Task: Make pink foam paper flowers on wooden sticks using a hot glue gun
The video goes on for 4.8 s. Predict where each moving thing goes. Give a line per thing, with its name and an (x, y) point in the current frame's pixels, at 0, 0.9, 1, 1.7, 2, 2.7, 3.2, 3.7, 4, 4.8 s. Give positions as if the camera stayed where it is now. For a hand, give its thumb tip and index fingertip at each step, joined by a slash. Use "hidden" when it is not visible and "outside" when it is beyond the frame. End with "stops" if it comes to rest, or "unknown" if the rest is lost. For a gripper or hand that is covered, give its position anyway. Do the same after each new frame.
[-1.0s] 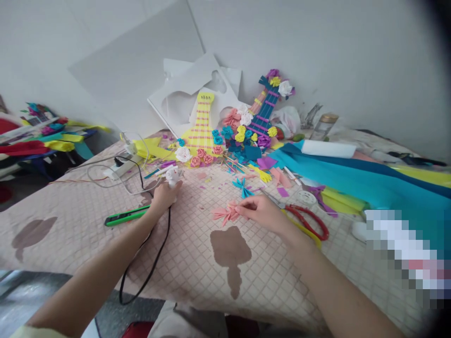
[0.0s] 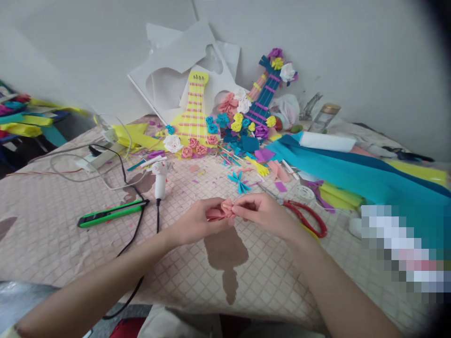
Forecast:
pink foam flower on a wooden stick: (223, 211) (223, 217) (223, 218) (221, 215) (221, 215) (221, 217) (222, 224) (221, 227) (222, 228) (224, 219)
left hand: (236, 222)/(234, 222) (226, 208)/(226, 214) (226, 209)/(225, 214) (234, 222)/(232, 222) (232, 220)/(232, 222) (230, 221)/(231, 217) (228, 213)/(227, 219) (225, 216)/(225, 221) (225, 218)/(226, 222) (232, 223)/(233, 223)
right hand: (233, 209)/(229, 215) (232, 212)/(228, 219) (231, 212)/(228, 219) (233, 211)/(230, 214) (231, 211)/(230, 215) (229, 216)/(230, 218) (227, 223)/(230, 225) (225, 225)/(228, 228) (226, 226)/(229, 228) (229, 218)/(232, 219)

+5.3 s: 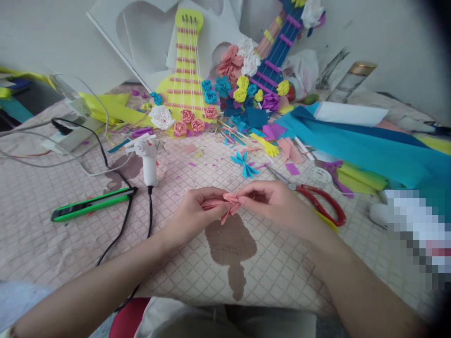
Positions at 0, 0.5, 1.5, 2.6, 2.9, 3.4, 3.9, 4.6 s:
pink foam flower on a wooden stick: (227, 204) (226, 204) (227, 208) (223, 204) (223, 203) (222, 199) (227, 207) (224, 218)
left hand: (232, 206)/(237, 203) (232, 205)/(234, 201) (235, 213)/(235, 192) (225, 195)/(225, 200) (229, 200)/(228, 196) (235, 206)/(228, 197) (231, 204)/(233, 200) (232, 206)/(229, 213)
right hand: (237, 199)/(233, 202) (237, 202)/(238, 198) (238, 202)/(236, 208) (234, 211)/(231, 216) (231, 198)/(243, 217) (231, 198)/(230, 208) (231, 203)/(231, 214) (230, 216)/(233, 222)

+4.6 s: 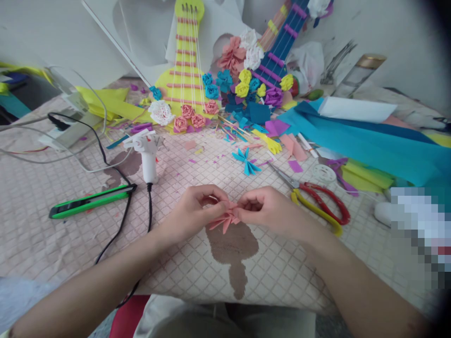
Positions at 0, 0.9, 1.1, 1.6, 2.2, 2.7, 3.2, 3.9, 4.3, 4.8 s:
pink foam flower on a wooden stick: (225, 216) (225, 218) (225, 223) (226, 223) (229, 198) (228, 198) (228, 198) (224, 197) (218, 189) (228, 194)
left hand: (233, 204)/(230, 211) (235, 206)/(230, 213) (233, 211)/(229, 219) (235, 211)/(228, 223) (238, 217)/(236, 190) (239, 210)/(237, 201) (237, 209)/(235, 200) (231, 205)/(232, 197) (220, 192)/(223, 188) (230, 206)/(230, 188)
right hand: (231, 215)/(234, 220) (230, 216)/(237, 224) (229, 222)/(241, 232) (230, 221)/(240, 230) (238, 196)/(240, 206) (236, 201)/(236, 206) (237, 200)/(237, 207) (236, 194)/(238, 209) (241, 194)/(236, 199) (243, 187)/(237, 182)

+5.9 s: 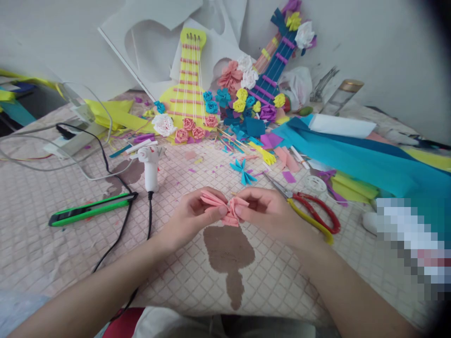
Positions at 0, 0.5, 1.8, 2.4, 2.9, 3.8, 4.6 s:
pink foam flower on a wooden stick: (227, 207) (228, 207) (224, 208) (235, 199) (227, 203) (230, 208) (233, 206)
left hand: (228, 209)/(226, 211) (226, 211)/(225, 205) (229, 202)/(224, 212) (237, 192)/(234, 192) (229, 187)/(232, 191) (230, 199)/(233, 195) (238, 203)/(236, 193)
right hand: (233, 208)/(232, 211) (236, 203)/(235, 207) (251, 193)/(251, 199) (249, 191)/(252, 199) (243, 192)/(249, 205) (234, 198)/(232, 205) (238, 196)/(237, 205)

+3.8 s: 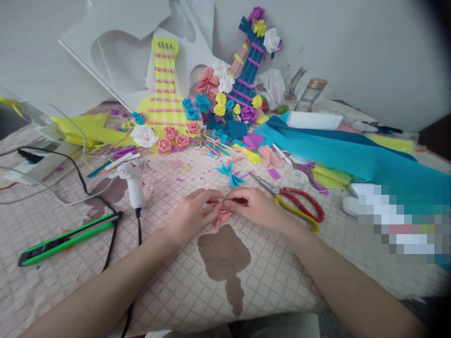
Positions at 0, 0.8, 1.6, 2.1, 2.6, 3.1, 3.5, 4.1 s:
pink foam flower on a wooden stick: (221, 214) (223, 212) (222, 215) (225, 214) (219, 224) (220, 225) (219, 223) (223, 214)
left hand: (220, 205)/(223, 201) (228, 208)/(225, 199) (226, 205)/(224, 201) (228, 213)/(230, 203) (221, 207)/(222, 211) (222, 207)/(223, 211) (220, 210)/(221, 211) (231, 218)/(225, 208)

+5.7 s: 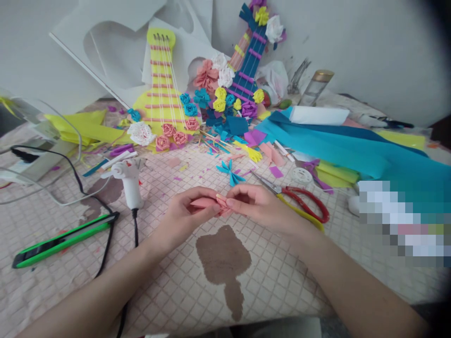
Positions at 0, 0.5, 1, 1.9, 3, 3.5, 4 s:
white hot glue gun: (130, 177) (130, 177) (130, 177) (130, 177) hidden (162, 292) (190, 274)
pink foam flower on a wooden stick: (214, 204) (215, 207) (215, 208) (218, 207) (226, 196) (220, 208) (216, 216)
left hand: (220, 207)/(219, 200) (218, 202)/(217, 201) (221, 205)/(219, 205) (182, 204)/(189, 193) unknown
right hand: (225, 202)/(225, 206) (222, 205)/(225, 210) (222, 207)/(225, 211) (226, 200)/(227, 206) (236, 191)/(234, 196) (225, 203)/(226, 209) (221, 209)/(222, 216)

